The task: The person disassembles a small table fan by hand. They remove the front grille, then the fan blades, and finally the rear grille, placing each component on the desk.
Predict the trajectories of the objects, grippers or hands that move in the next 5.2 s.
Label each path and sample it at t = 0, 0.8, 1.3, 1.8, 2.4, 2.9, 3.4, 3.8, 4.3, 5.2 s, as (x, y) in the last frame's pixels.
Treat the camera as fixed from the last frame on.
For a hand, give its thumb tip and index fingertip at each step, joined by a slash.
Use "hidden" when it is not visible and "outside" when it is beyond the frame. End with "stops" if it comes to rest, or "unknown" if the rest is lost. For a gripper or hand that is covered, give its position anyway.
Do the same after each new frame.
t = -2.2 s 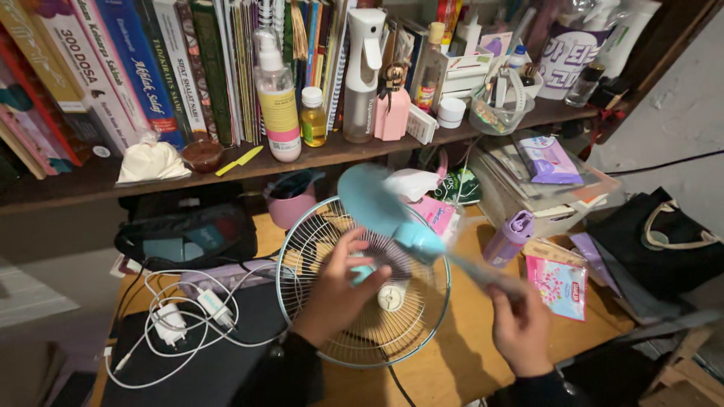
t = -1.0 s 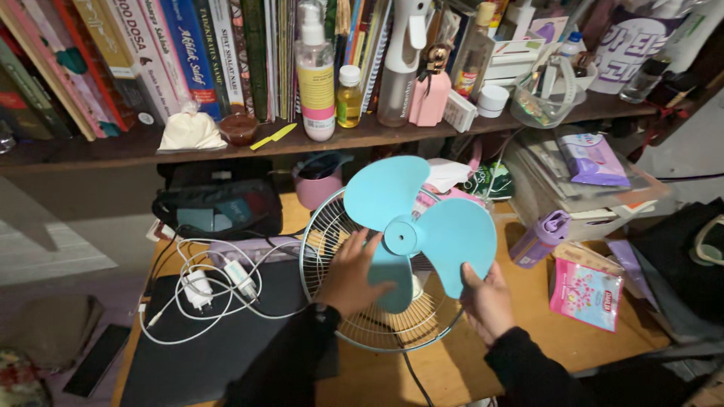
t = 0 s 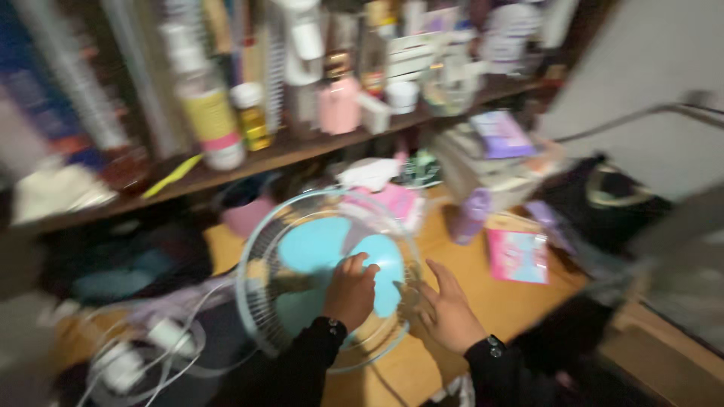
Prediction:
light blue fan blade: (343, 269) hidden hidden hidden hidden hidden hidden (332, 284) stops
left hand: (373, 283)/(378, 269) outside outside outside outside outside outside outside outside (317, 316)/(315, 276)
right hand: (421, 314)/(414, 279) outside outside outside outside outside outside outside outside (389, 352)/(384, 322)

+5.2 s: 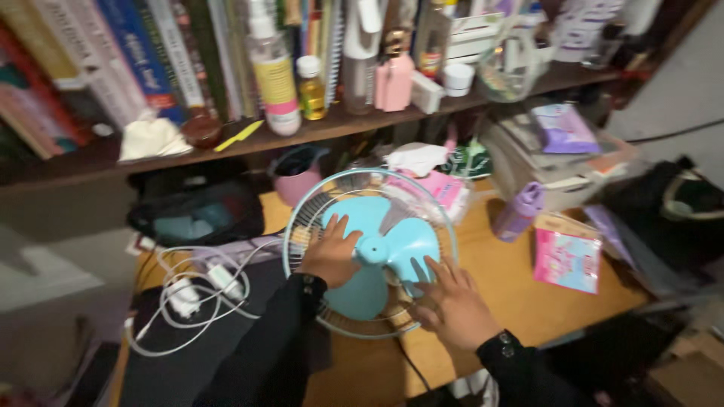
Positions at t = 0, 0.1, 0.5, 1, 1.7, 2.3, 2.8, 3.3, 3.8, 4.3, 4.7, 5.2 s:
light blue fan blade: (373, 250) (373, 250) (373, 250) (368, 246) (366, 244) (513, 251) (484, 272) stops
round white fan nut: hidden (396, 274) (396, 274) (396, 274) (396, 274) (396, 274) (396, 274) (405, 278) (487, 297) (472, 291) (494, 282) (499, 260)
left hand: (358, 270)/(361, 234) (347, 280)/(347, 244) (353, 296)/(343, 258) (355, 290)/(341, 252) (352, 281)/(337, 244) (459, 269)/(461, 238) (401, 276)/(404, 253) (411, 284)/(411, 265) (498, 310)/(497, 286) (486, 305)/(489, 297) (497, 287)/(500, 284) (497, 267)/(500, 263)
right hand: (421, 313)/(419, 285) (404, 314)/(401, 285) (384, 313)/(368, 283) (378, 304)/(365, 272) (380, 299)/(374, 265) (504, 293)/(531, 269) (484, 301)/(503, 281) (506, 310)/(518, 291) (511, 333)/(517, 308) (500, 346)/(498, 318) (508, 325)/(508, 298) (516, 307)/(522, 282)

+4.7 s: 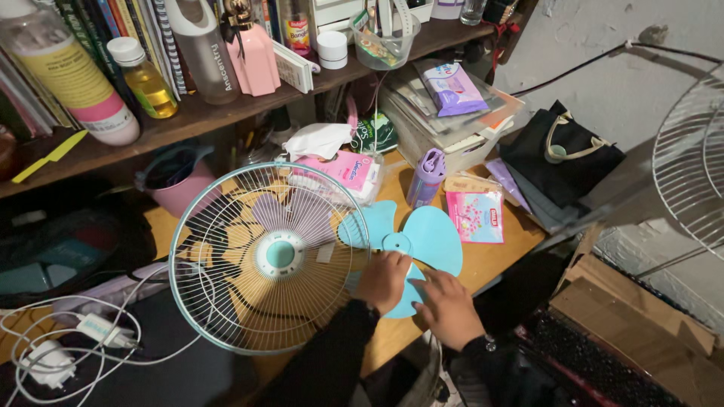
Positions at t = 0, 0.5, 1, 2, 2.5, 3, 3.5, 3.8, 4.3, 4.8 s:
light blue fan blade: (396, 245) (396, 245) (396, 245) (396, 245) (396, 245) (396, 245) (396, 245) (401, 255) (412, 258) (506, 276)
round white fan nut: (405, 262) (405, 240) (394, 246) (393, 248) (396, 237) (300, 278) (297, 285) (306, 286) stops
left hand: (402, 271)/(405, 268) (402, 249)/(404, 244) (376, 283)/(369, 247) (332, 299)/(317, 270) (289, 302)/(282, 272) (269, 308)/(255, 274) (261, 301)/(256, 269) (284, 296)/(278, 261) (326, 291)/(322, 256) (482, 291)/(489, 251)
right hand: (417, 309)/(413, 281) (423, 288)/(425, 260) (407, 292)/(417, 257) (395, 280)/(385, 251) (381, 254)/(386, 237) (290, 306)/(282, 291) (270, 306)/(268, 296) (337, 258)/(343, 236) (411, 285)/(420, 267) (537, 330)/(551, 302)

